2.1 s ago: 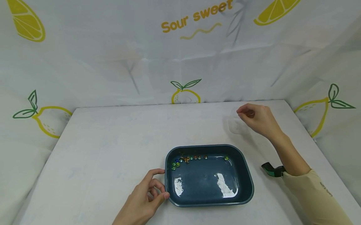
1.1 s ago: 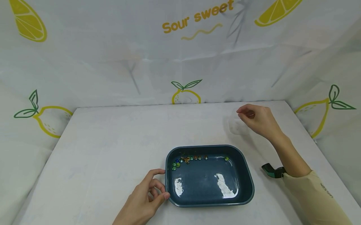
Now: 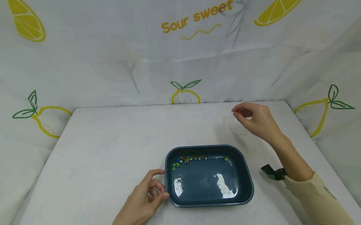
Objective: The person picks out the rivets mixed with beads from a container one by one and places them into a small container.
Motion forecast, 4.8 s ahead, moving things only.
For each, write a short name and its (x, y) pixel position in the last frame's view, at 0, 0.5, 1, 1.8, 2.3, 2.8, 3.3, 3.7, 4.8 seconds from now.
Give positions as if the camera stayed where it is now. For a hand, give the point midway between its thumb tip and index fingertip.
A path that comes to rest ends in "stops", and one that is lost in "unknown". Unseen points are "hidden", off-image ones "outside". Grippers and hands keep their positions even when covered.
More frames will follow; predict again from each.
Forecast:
right hand: (239, 114) (232, 115) (227, 119) (216, 127) (207, 134) (198, 143) (193, 152) (190, 157) (189, 165)

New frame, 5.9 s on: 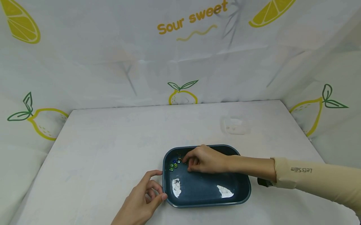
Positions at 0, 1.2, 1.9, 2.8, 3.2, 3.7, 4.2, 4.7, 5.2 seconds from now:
small gold metal rivet: hidden (189, 170) (189, 171) (190, 163) (193, 158) (199, 153) (205, 146) (213, 139) (221, 129)
right hand: (190, 168) (194, 170) (194, 171) (194, 165) (198, 160) (205, 155) (212, 149) (220, 141) (228, 131)

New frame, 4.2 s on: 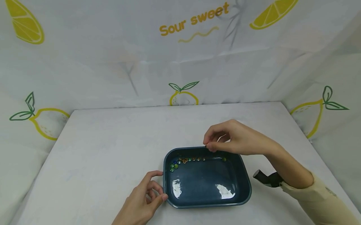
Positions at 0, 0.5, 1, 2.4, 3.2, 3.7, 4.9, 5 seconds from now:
small gold metal rivet: (206, 146) (214, 140) (222, 130) (236, 116) (239, 115) hidden hidden hidden
right hand: (212, 149) (220, 142) (229, 132) (242, 117) (245, 116) stops

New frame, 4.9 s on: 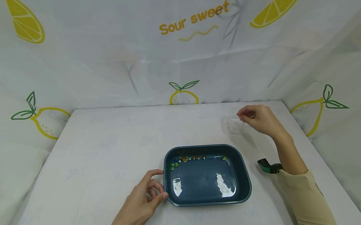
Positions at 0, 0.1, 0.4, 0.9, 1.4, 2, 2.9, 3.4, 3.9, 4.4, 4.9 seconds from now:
right hand: (245, 117) (245, 117) (244, 117) (243, 116) (239, 116) (230, 120) (213, 133) (207, 138) (199, 144) (193, 154) (188, 157)

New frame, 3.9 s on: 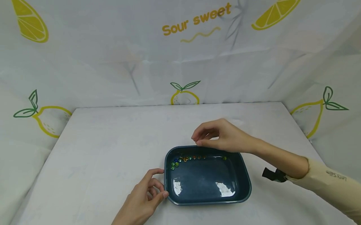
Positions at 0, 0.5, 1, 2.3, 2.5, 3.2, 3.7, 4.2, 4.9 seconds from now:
right hand: (200, 144) (194, 153) (189, 157) (190, 163) (190, 163) (189, 167) stops

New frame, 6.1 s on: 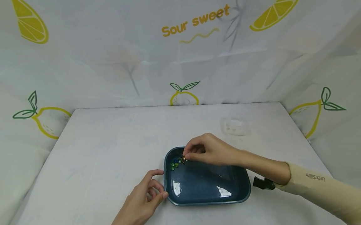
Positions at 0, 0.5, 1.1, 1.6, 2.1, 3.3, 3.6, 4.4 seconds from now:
small gold metal rivet: (184, 157) (183, 157) (188, 150) (192, 144) (199, 136) (228, 116) (230, 115) (236, 113)
right hand: (190, 159) (190, 159) (194, 150) (198, 146) (206, 138) (234, 118) (236, 116) (243, 114)

